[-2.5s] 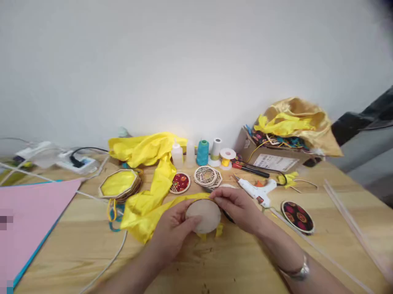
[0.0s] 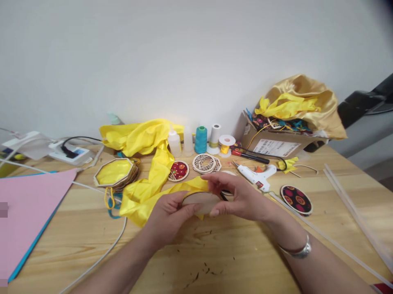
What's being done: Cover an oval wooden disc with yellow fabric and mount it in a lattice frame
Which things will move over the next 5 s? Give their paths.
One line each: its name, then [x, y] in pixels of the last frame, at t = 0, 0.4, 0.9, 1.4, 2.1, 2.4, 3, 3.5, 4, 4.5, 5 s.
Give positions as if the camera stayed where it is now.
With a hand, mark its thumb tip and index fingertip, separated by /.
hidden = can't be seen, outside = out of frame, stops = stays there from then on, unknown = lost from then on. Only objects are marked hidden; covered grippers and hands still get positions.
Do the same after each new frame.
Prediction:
round wooden disc: [201, 203] [195, 195] [196, 197] [197, 198] [198, 196] [198, 196] [198, 199] [199, 201] [202, 206] [203, 205] [192, 193]
small yellow fabric piece: [194, 193] [194, 181] [195, 189] [196, 192] [195, 189] [195, 189] [200, 194] [197, 192] [195, 191] [202, 188] [208, 184]
left hand: [202, 205]/[207, 201] [196, 197]/[200, 188] [198, 199]/[203, 191] [199, 200]/[205, 195] [199, 200]/[205, 189] [200, 200]/[204, 190] [199, 203]/[208, 192] [200, 203]/[205, 203] [204, 208]/[208, 196] [203, 207]/[206, 196] [194, 192]/[194, 177]
right hand: [210, 217]/[201, 178] [208, 204]/[203, 193] [210, 200]/[204, 196] [209, 199]/[204, 197] [208, 194]/[207, 197] [209, 192]/[208, 194] [208, 198]/[203, 198] [207, 195]/[206, 200] [207, 195]/[205, 197] [208, 192]/[205, 194] [208, 186]/[208, 195]

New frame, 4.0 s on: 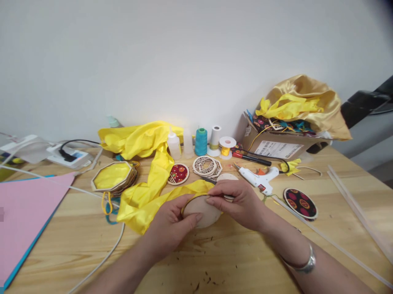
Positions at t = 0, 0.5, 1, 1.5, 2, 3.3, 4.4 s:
round wooden disc: [202, 212] [203, 211] [192, 198] [190, 196] [190, 195] [198, 206] [200, 208]
small yellow fabric piece: [195, 196] [202, 192] [209, 188] [209, 189] [209, 190] [198, 187] [200, 186]
left hand: [204, 214]/[208, 200] [204, 213]/[206, 200] [193, 197]/[194, 180] [193, 196]/[194, 180] [192, 195]/[193, 178] [201, 208]/[201, 190] [203, 208]/[203, 191]
right hand: [208, 200]/[205, 202] [208, 196]/[205, 199] [208, 191]/[208, 200] [208, 204]/[211, 207] [209, 200]/[212, 205] [207, 199]/[211, 204] [212, 191]/[212, 198]

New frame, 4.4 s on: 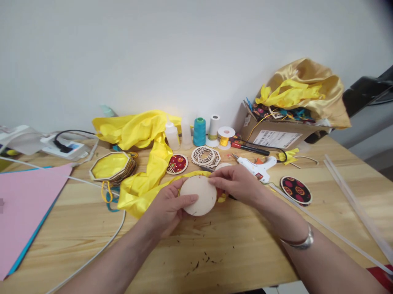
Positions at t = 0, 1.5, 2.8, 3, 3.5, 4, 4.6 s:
round wooden disc: [198, 195] [165, 171] [169, 173] [169, 173] [169, 172] [168, 171] [189, 186]
black-handled scissors: [210, 170] [203, 197] [195, 201] [195, 201] [197, 199] [200, 196] [226, 181]
small yellow fabric piece: [198, 174] hidden hidden hidden hidden hidden [211, 180]
left hand: [201, 195]/[201, 179] [165, 173]/[159, 153] [171, 172]/[163, 153] [170, 172]/[163, 152] [171, 172]/[163, 154] [171, 172]/[162, 152] [189, 187]/[186, 170]
right hand: [209, 179]/[210, 186] [191, 206]/[188, 194] [187, 211]/[187, 214] [189, 213]/[188, 216] [189, 209]/[195, 218] [190, 201]/[194, 211] [222, 168]/[222, 172]

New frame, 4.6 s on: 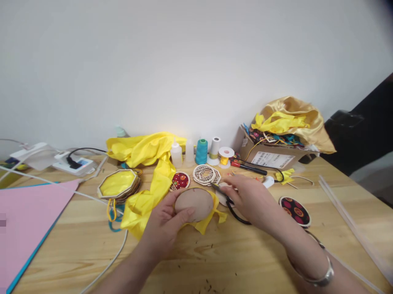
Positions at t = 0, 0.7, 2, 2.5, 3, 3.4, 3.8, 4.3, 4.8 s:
round wooden disc: [194, 205] [202, 217] [241, 164] [229, 173] [226, 174] [228, 173] [222, 189] [232, 180] [233, 178]
long yellow satin fabric: [147, 204] [147, 204] [147, 204] [153, 206] [166, 193] [168, 235] [157, 223] [163, 225] [168, 223]
black-handled scissors: [228, 201] [236, 205] stops
small yellow fabric piece: [214, 200] [193, 202] [224, 162] [214, 170] hidden hidden hidden [216, 179] [217, 178]
left hand: [195, 206]/[191, 189] [205, 220]/[204, 203] [196, 210]/[197, 210] [190, 203]/[193, 189] [157, 171]/[155, 188] [213, 264]/[207, 261] [190, 235]/[194, 221] [211, 213]/[226, 202] [217, 210]/[203, 237]
right hand: [224, 188]/[224, 191] [206, 208]/[214, 216] [246, 164]/[245, 161] [236, 170]/[232, 168] [235, 172]/[229, 173] [236, 172]/[231, 173] [231, 186]/[222, 182] [238, 178]/[228, 172] [240, 177]/[230, 168]

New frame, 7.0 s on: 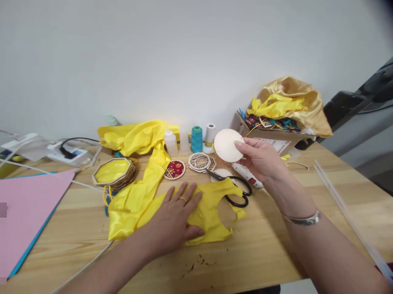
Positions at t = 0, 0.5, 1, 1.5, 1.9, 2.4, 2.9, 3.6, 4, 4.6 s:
round wooden disc: [229, 145] [202, 188] [196, 188] [179, 172] [185, 175] [210, 170] [202, 207] [203, 203] [207, 209] [204, 218]
long yellow satin fabric: [144, 202] [135, 194] [135, 194] [135, 194] [135, 194] [135, 194] [135, 194] [140, 199] [145, 204] [143, 204]
left hand: [201, 229]/[202, 194] [194, 189]/[192, 185] [190, 187]/[190, 187] [171, 175]/[171, 176] [175, 179]/[176, 180] [196, 216]/[203, 209] [186, 204]/[199, 196] [180, 193]/[191, 182] [186, 215]/[187, 219] [184, 241]/[184, 204]
right hand: [234, 143]/[231, 143] [203, 181]/[207, 184] [205, 179]/[210, 183] [210, 149]/[214, 155] [208, 158]/[205, 152] [218, 166]/[220, 170] [209, 198]/[207, 199] [208, 192]/[203, 189] [209, 198]/[205, 194] [210, 203]/[205, 203]

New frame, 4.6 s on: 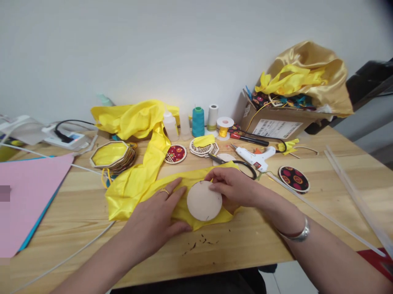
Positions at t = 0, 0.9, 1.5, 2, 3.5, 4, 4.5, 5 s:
black marker with red cap: [250, 140] [250, 140] [250, 140] [250, 140] [248, 135] [217, 189] [221, 189] [239, 192]
left hand: [185, 222]/[185, 188] [186, 221]/[183, 188] [194, 216]/[198, 193] [192, 215]/[198, 195] [181, 211]/[187, 195] [186, 190]/[195, 173] [190, 195]/[195, 185] [198, 206]/[200, 215]
right hand: [211, 186]/[206, 186] [218, 180]/[209, 182] [233, 185]/[230, 191] [267, 199]/[262, 206] [258, 142]/[259, 139] [231, 194]/[223, 196] [220, 201]/[218, 186] [239, 183]/[236, 188]

